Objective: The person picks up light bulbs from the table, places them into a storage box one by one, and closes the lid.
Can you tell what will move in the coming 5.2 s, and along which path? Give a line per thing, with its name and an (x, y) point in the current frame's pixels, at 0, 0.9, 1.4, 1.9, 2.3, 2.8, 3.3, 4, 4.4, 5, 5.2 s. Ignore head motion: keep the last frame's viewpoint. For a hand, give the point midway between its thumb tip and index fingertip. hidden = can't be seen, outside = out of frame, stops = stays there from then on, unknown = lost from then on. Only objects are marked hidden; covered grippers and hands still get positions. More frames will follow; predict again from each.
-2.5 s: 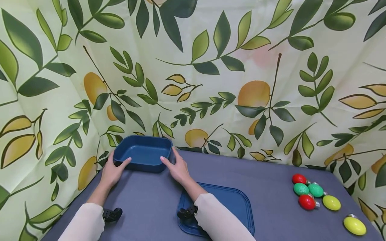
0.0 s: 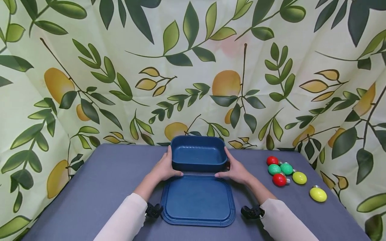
red light bulb: (280, 179) (280, 179) (280, 179) (280, 179) (280, 179) (280, 179) (280, 179) (278, 178) (279, 177) (274, 173) (272, 170)
left hand: (177, 160) (178, 158) (180, 147) (180, 148) unknown
right hand: (222, 161) (225, 159) (224, 158) (225, 159) (240, 158) (266, 161) (281, 174) (280, 176) (281, 175) (277, 172) (276, 167)

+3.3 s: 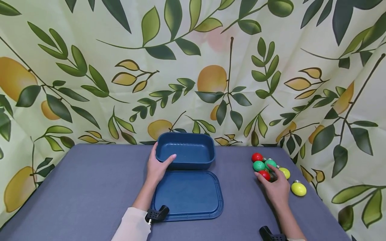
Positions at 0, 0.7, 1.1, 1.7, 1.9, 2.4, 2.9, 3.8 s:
red light bulb: (264, 176) (263, 175) (264, 175) (260, 171) (258, 168) (251, 158) (238, 149) (215, 139)
right hand: (266, 171) (264, 173) (265, 172) (262, 169) (261, 164) (255, 150) (236, 145) (215, 137)

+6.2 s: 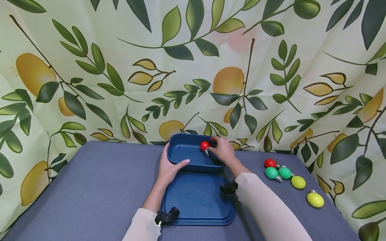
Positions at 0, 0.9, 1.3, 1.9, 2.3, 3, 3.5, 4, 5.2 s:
red light bulb: (205, 146) (195, 162) stops
green light bulb: (271, 173) (271, 173) (271, 173) (271, 173) (273, 172) (265, 174) (263, 173) (260, 172) (225, 138)
right hand: (211, 144) (232, 148) (244, 154) (264, 160) (266, 166) (261, 169) (259, 169) (259, 171) (224, 136)

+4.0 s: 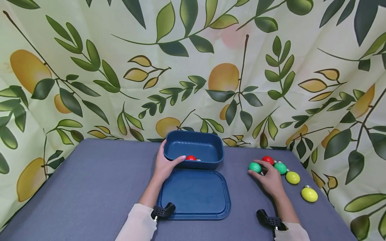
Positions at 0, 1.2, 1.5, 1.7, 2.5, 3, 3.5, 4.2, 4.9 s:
green light bulb: (255, 168) (220, 134) (212, 136) (209, 139) (204, 148) (204, 149) (204, 149) (213, 159) (213, 159)
right hand: (255, 167) (220, 133) (212, 135) (210, 139) (203, 148) (203, 148) (203, 148) (207, 144) (250, 144)

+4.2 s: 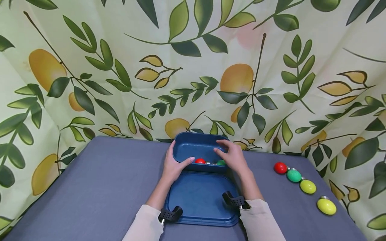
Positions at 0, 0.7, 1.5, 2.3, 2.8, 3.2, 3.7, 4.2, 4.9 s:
red light bulb: (280, 168) (280, 168) (267, 162) (263, 162) (259, 162) (255, 158) (241, 150) (224, 153) (221, 156)
right hand: (217, 146) (262, 149) (267, 155) (265, 157) (259, 159) (256, 156) (241, 147) (224, 151) (219, 155)

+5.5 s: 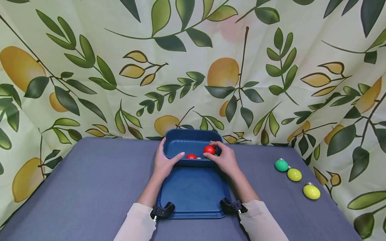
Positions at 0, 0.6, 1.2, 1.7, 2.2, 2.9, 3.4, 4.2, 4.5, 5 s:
red light bulb: (209, 151) (208, 150) (207, 149) (192, 141) stops
green light bulb: (281, 165) (281, 165) (281, 165) (281, 165) (281, 165) (281, 165) (278, 162) (274, 158) (270, 156) (265, 154)
right hand: (208, 150) (208, 149) (209, 148) (210, 148) (238, 142) (264, 149) (273, 151) (275, 150) (273, 152) (271, 152)

